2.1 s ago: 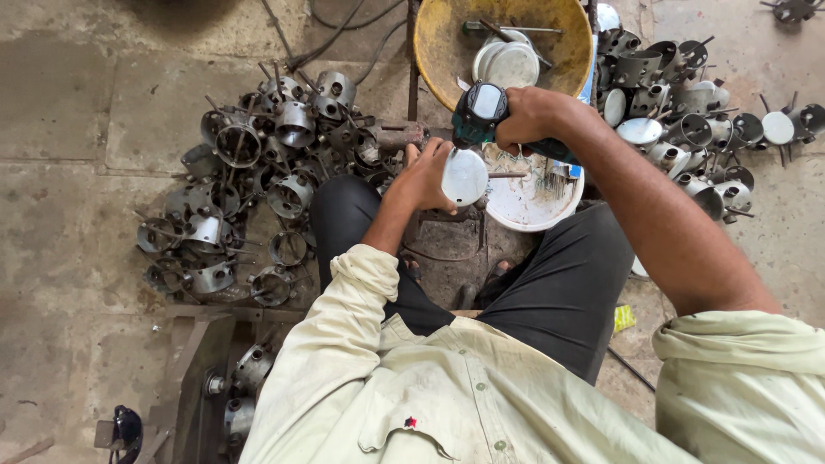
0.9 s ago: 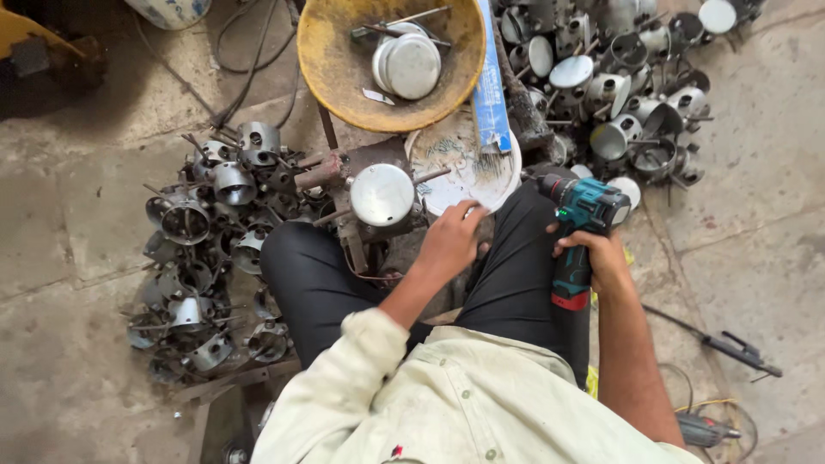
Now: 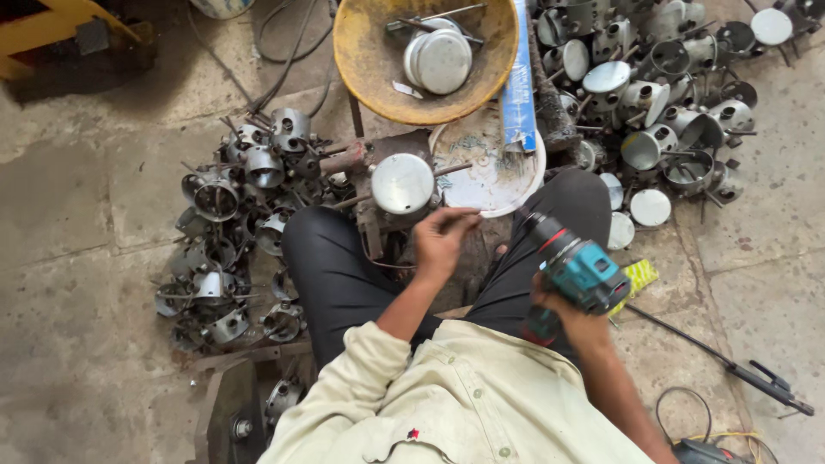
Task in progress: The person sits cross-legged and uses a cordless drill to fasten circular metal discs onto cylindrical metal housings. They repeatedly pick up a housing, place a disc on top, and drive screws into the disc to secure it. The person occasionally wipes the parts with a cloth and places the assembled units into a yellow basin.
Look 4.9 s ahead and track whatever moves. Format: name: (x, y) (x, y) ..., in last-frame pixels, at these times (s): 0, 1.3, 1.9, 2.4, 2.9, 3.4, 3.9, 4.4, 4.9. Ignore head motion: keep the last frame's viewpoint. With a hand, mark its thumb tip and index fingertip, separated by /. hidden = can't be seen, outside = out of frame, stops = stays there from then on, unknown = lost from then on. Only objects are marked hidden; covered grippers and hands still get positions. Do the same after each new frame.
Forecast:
teal cordless drill: (574, 273) (525, 297) (538, 278) (533, 263) (501, 237) (469, 214) (454, 205) (424, 180) (415, 172)
left hand: (472, 219)/(475, 212) (442, 237)/(446, 242) (417, 225)/(372, 158) (419, 230)/(381, 191) (426, 235)/(386, 193) (421, 236)/(397, 198) (423, 232)/(398, 200) (422, 226)/(371, 180) (421, 219)/(366, 180)
right hand: (543, 299)/(545, 275) (502, 336)/(491, 295) (519, 312)/(511, 272) (510, 296)/(505, 261) (511, 259)/(499, 239) (495, 220)/(467, 197) (486, 207)/(490, 195) (457, 183)/(466, 175) (457, 184)/(460, 174)

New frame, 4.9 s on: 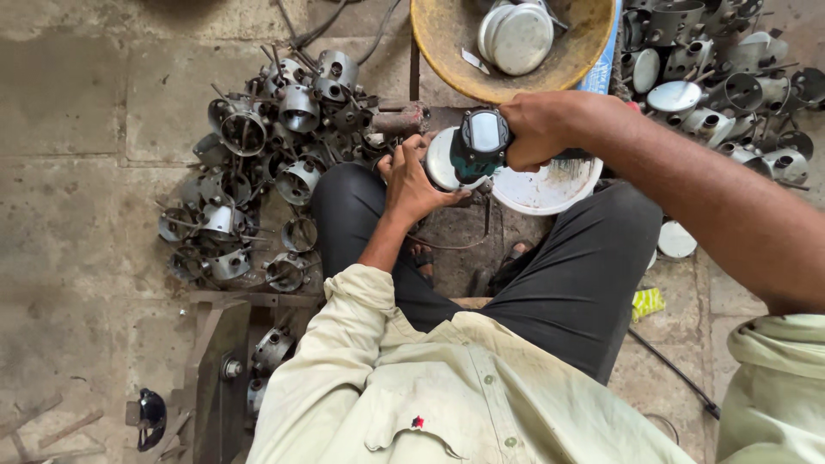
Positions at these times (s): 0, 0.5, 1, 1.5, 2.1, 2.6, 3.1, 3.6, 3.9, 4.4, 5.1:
teal cordless drill: (485, 142) (484, 144) (484, 148) (529, 123) (568, 359) (561, 347) stops
metal housing capped with a disc: (447, 161) (447, 160) (447, 161) (461, 162) (466, 168) (464, 160) (468, 157) (468, 155) (465, 156) (466, 151) (467, 160)
left hand: (468, 192)/(422, 140) (469, 193)/(422, 139) (469, 192)/(423, 136) (470, 195)/(428, 136) (486, 198)/(430, 154) (478, 189)/(428, 148) (473, 186)/(435, 141) (477, 183)/(433, 142) (475, 185)/(434, 140) (460, 161)/(433, 115) (464, 163)/(449, 126)
right hand: (530, 164)/(533, 154) (531, 161)/(534, 155) (528, 160)/(532, 153) (552, 169)/(539, 140) (581, 393)/(573, 324) (471, 202)/(500, 117) (459, 198)/(492, 126) (462, 200)/(489, 123) (461, 197)/(490, 124) (463, 199)/(490, 125) (530, 246)/(547, 181)

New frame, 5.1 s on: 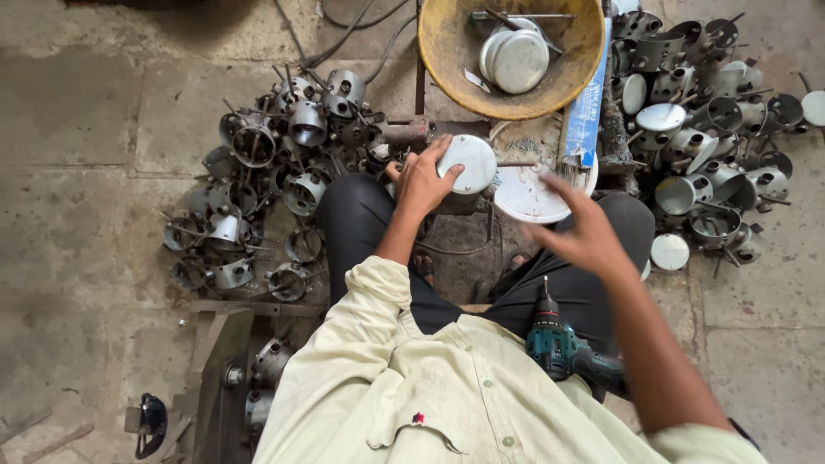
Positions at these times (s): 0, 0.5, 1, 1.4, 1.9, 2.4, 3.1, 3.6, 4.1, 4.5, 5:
teal cordless drill: (562, 351) (562, 335) (537, 149) (519, 138) (514, 131) (484, 100) (477, 100) (494, 99) (527, 172) (513, 172) (514, 172)
left hand: (463, 169)/(450, 135) (467, 171)/(443, 134) (456, 162)/(454, 126) (455, 161)/(469, 124) (457, 163)/(466, 125) (459, 161)/(456, 126) (457, 165)/(455, 132) (456, 166)/(456, 131) (458, 202)/(432, 131) (461, 197)/(434, 136) (461, 197)/(432, 140)
right hand: (526, 245)/(541, 185) (587, 372)/(573, 303) (528, 177)/(532, 141) (508, 168)/(502, 139) (507, 160)/(501, 141) (509, 128)/(502, 105) (513, 123)/(508, 103) (518, 137)/(520, 105) (530, 207)/(528, 172) (513, 204)/(512, 169) (517, 205)/(517, 172)

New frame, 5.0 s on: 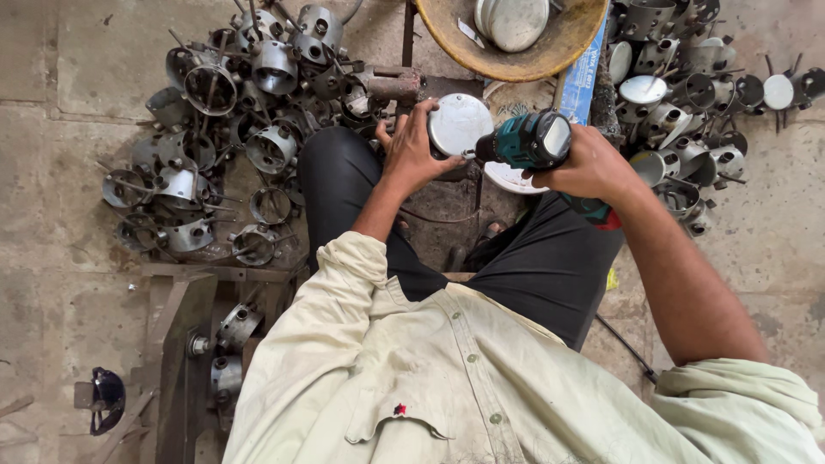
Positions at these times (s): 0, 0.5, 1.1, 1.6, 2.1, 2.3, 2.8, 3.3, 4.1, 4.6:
teal cordless drill: (536, 147) (534, 140) (544, 141) (538, 144) (508, 131) (502, 120) (497, 126) (494, 127) (570, 304) (619, 338)
metal housing capped with a disc: (460, 126) (460, 127) (458, 126) (459, 126) (455, 124) (449, 121) (448, 123) (448, 121) (455, 132) (491, 185)
left hand: (462, 168)/(435, 103) (461, 167)/(440, 104) (464, 164)/(442, 107) (463, 166)/(461, 148) (462, 163)/(453, 122) (461, 162)/(454, 135) (460, 165)/(452, 139) (459, 166)/(449, 141) (458, 172)/(448, 110) (463, 222)/(470, 138)
right hand: (532, 182)/(533, 146) (536, 172)/(537, 135) (541, 177)/(540, 138) (530, 181)/(529, 144) (530, 164)/(528, 134) (527, 151)/(514, 121) (530, 149)/(520, 126) (527, 150)/(492, 109) (590, 315)/(552, 264) (561, 340)/(553, 271)

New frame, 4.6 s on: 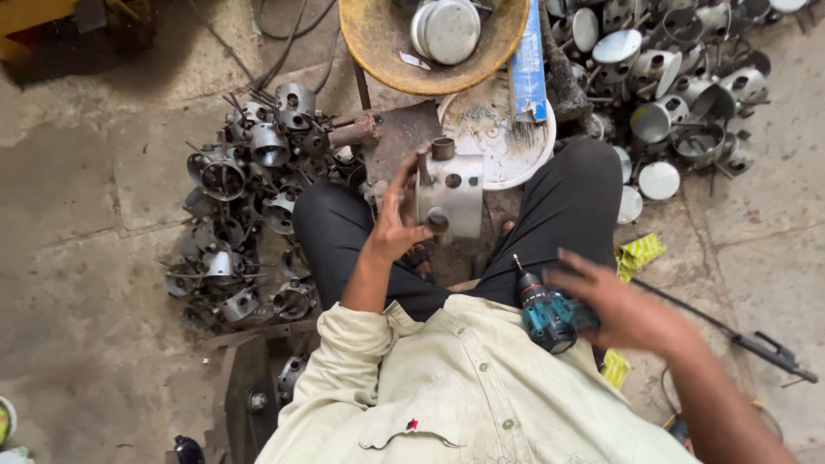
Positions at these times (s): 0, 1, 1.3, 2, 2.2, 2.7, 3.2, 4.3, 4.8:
metal housing capped with a disc: (449, 193) (459, 231) (468, 229) (496, 213) (518, 244) (516, 234) (644, 112) hidden hidden
open cylindrical metal housing: (291, 300) (291, 300) (291, 300) hidden hidden hidden hidden (266, 304) (262, 307)
left hand: (427, 234)/(421, 156) (420, 226)/(469, 164) (438, 243)/(481, 172) (464, 274)/(497, 180) (454, 266)/(487, 170) (473, 243)/(509, 187) (372, 212)/(373, 191) (306, 301)/(289, 296) (282, 277)/(264, 300)
right hand: (570, 328)/(542, 259) (450, 283)/(518, 200) (477, 281)/(572, 185) (577, 302)/(629, 177) (570, 278)/(572, 184) (549, 245)/(541, 213) (662, 109)/(661, 105) (601, 175)/(605, 164) (553, 208)/(549, 196)

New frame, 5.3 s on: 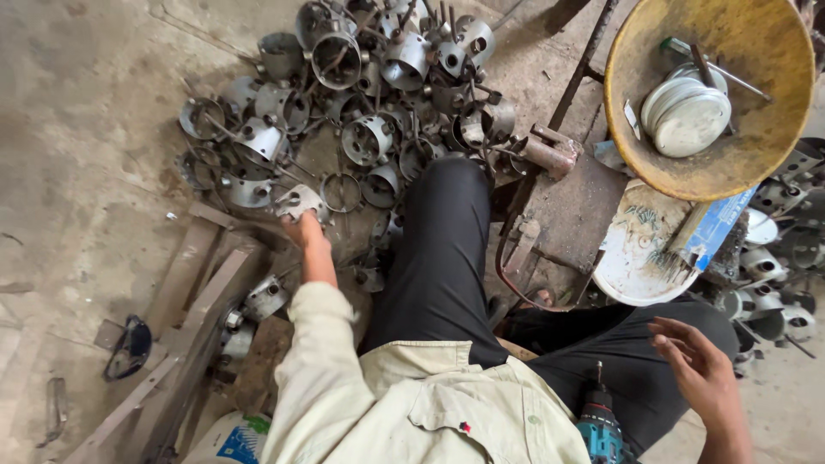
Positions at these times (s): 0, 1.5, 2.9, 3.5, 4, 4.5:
open cylindrical metal housing: (300, 206) (683, 271) stops
round metal disc: (692, 124) (661, 118) (758, 213) (752, 298) (747, 361) (676, 321)
yellow-green patterned cloth: (760, 454) (760, 454) hidden (797, 421) (812, 434) (703, 404)
left hand: (313, 202)/(291, 199) (643, 116)/(678, 114) (748, 165)/(763, 191) (744, 320)/(752, 301) (735, 348)/(741, 325) (666, 294)/(655, 274)
right hand: (663, 341)/(660, 323) (630, 431)/(623, 442) unknown

